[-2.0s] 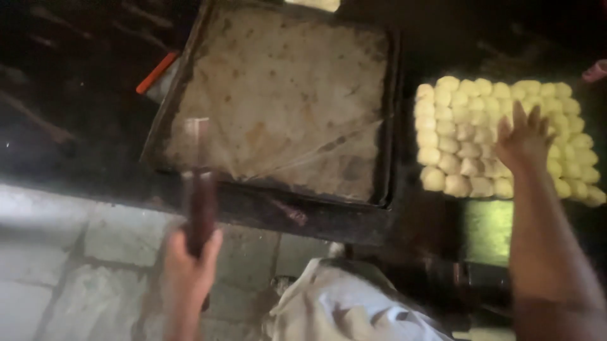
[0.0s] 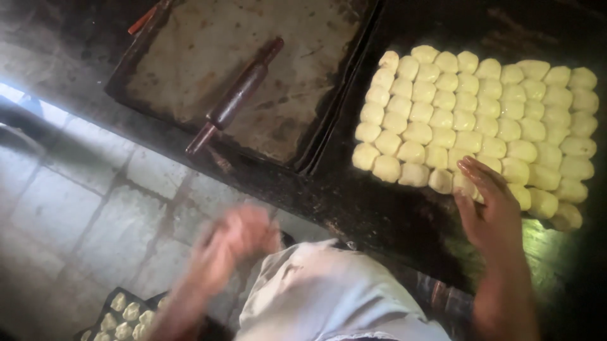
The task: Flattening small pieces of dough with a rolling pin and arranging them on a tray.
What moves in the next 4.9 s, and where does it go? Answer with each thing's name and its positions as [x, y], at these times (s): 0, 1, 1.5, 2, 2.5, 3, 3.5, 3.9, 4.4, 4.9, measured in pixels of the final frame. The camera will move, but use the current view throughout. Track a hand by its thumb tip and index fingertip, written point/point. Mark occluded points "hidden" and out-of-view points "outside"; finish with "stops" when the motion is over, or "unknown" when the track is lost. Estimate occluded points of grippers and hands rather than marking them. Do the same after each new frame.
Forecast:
dark wooden rolling pin: [237, 96] [237, 96] [237, 96] [237, 96] [192, 79] [229, 82] [217, 85] [237, 93] [268, 109] [352, 187]
small pale dough piece: [365, 156] [365, 156] [365, 156] [365, 156] [365, 156] [365, 156] [365, 156] [328, 132] [344, 181] [289, 101]
left hand: [245, 234]/[258, 222] [19, 51]/outside [99, 60]/[55, 18] outside [161, 90]/[123, 63] [190, 95]/[172, 86] [151, 102]/[135, 87] [162, 110]/[149, 97] [201, 121]/[184, 95] [302, 177]/[312, 146]
right hand: [458, 190]/[463, 164] [444, 192]/[447, 171] [435, 181]/[436, 159] [373, 138]/[373, 111] [333, 46]/[346, 16] [488, 127]/[513, 110] [335, 143]/[360, 123] [305, 145]/[302, 125] [371, 199]/[373, 185] [371, 230]/[376, 222]

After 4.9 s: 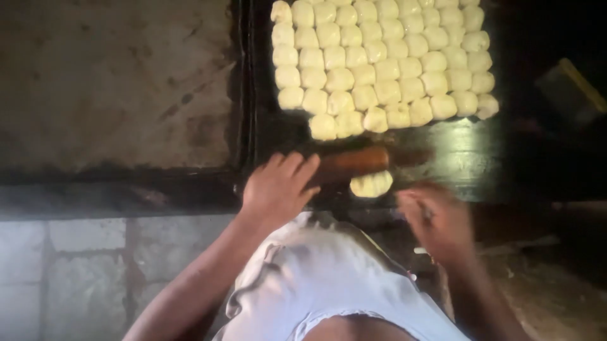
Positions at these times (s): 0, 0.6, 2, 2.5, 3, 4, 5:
dark wooden rolling pin: [337, 168] [355, 193] [140, 195] [170, 157] [277, 121] [351, 204] [154, 214]
small pale dough piece: [371, 183] [371, 183] [165, 170] [195, 150] stops
small pale dough piece: [323, 127] [323, 127] [323, 127] [325, 138] [360, 177] [361, 180] [187, 122]
left hand: [315, 190]/[314, 155] [320, 200]/[331, 166] [48, 277]/[1, 273] [83, 236]/[32, 225] [216, 168]/[180, 139] [279, 218]/[299, 190] [49, 308]/[0, 306]
right hand: [393, 212]/[390, 201] [413, 177]/[407, 168] [179, 203]/[166, 183] [322, 140]/[318, 132] [344, 220]/[350, 194] [365, 170]/[367, 154] [175, 173]/[154, 136]

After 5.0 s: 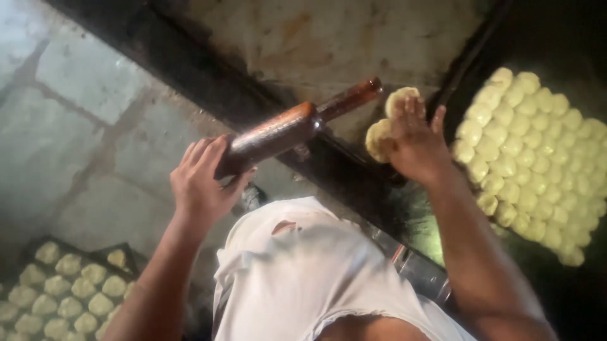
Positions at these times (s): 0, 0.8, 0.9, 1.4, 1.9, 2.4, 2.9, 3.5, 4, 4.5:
dark wooden rolling pin: [268, 138] [413, 131] [438, 135] [502, 202] [485, 226] [412, 163] [271, 123] [293, 105] [425, 124] [509, 205]
small pale dough piece: [404, 103] [412, 94] stops
small pale dough piece: [487, 204] [561, 237] [560, 252] outside outside [517, 227] [432, 57] [427, 67] stops
small pale dough piece: [506, 214] [506, 214] [506, 214] [506, 214] [506, 214] [506, 214] [506, 214] [506, 214] [518, 237] [502, 243]
left hand: [250, 169]/[231, 138] [380, 157]/[375, 120] [406, 159]/[403, 124] [477, 199]/[488, 166] [478, 219]/[494, 191] [372, 180]/[397, 150] [247, 154]/[227, 125] [280, 138]/[262, 104] [391, 148]/[393, 112] [480, 201]/[492, 170]
right hand: [383, 135]/[400, 98] [546, 238]/[556, 229] [539, 250]/[541, 236] [570, 270]/[556, 265] [549, 257]/[546, 257] [506, 220]/[509, 215] [453, 77]/[446, 63] [552, 149]/[556, 148] [520, 245]/[536, 225] [530, 274]/[510, 266]

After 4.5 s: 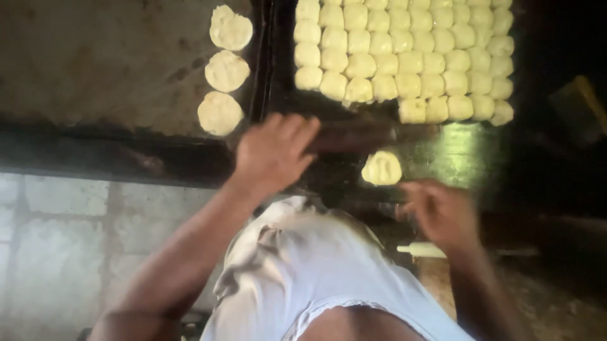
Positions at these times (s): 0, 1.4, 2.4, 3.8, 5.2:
dark wooden rolling pin: [341, 138] [87, 245] [127, 182] [363, 179] [74, 246]
small pale dough piece: [381, 169] outside outside stops
small pale dough piece: [413, 110] hidden [403, 126] [391, 157] outside
left hand: [310, 152]/[305, 113] [76, 277]/[30, 255] [114, 214]/[71, 192] [328, 185]/[344, 150] [63, 280]/[15, 267]
right hand: [414, 188]/[402, 186] [168, 0]/outside [401, 148]/[396, 124] [427, 170]/[426, 165] outside

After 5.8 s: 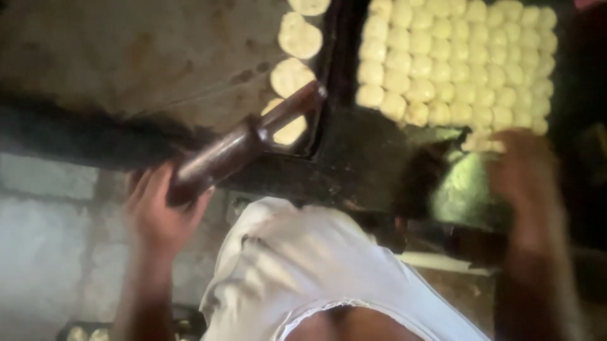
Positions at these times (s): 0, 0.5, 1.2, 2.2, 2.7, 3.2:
dark wooden rolling pin: [218, 160] [346, 123] [347, 131] [436, 146] [401, 196] [253, 182]
small pale dough piece: [477, 143] [444, 172] [502, 173] [441, 172] [433, 176] [391, 142]
small pale dough piece: [496, 145] [438, 153] [522, 120] stops
left hand: [205, 185]/[174, 163] [321, 154]/[305, 123] [323, 161]/[305, 131] [423, 130]/[411, 112] [360, 197]/[385, 169] [224, 210]/[200, 178]
right hand: [496, 161]/[495, 140] [467, 158]/[465, 144] [511, 173]/[519, 165] [521, 162]/[516, 163] [452, 177]/[458, 169] [413, 132]/[415, 123]

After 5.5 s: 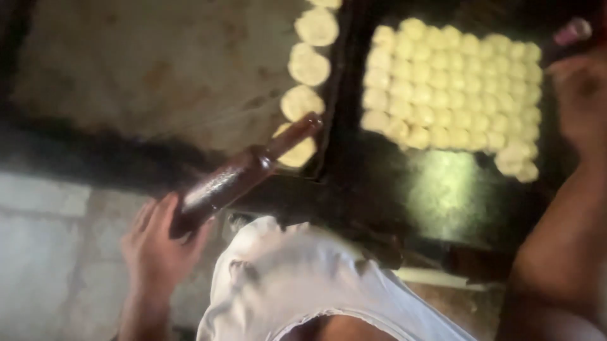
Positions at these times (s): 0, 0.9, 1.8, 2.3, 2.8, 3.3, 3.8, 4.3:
dark wooden rolling pin: [224, 188] [414, 175] [451, 216] [320, 209] [116, 260] [112, 261] [174, 217] [287, 175]
small pale dough piece: [517, 152] [458, 211] [464, 199] [439, 222] [220, 167] [233, 163] [249, 148] [249, 148]
left hand: [208, 219]/[180, 193] [385, 196]/[386, 164] [428, 220]/[444, 191] [297, 242]/[283, 213] [129, 297]/[76, 289] [125, 302]/[76, 290] [174, 258]/[135, 242] [279, 215]/[251, 189]
right hand: [551, 100]/[559, 106] [448, 244]/[469, 206] [495, 215]/[489, 203] [452, 215]/[450, 205] [247, 192]/[229, 188] [244, 210]/[225, 177] [309, 159]/[298, 150] [540, 188]/[543, 178]

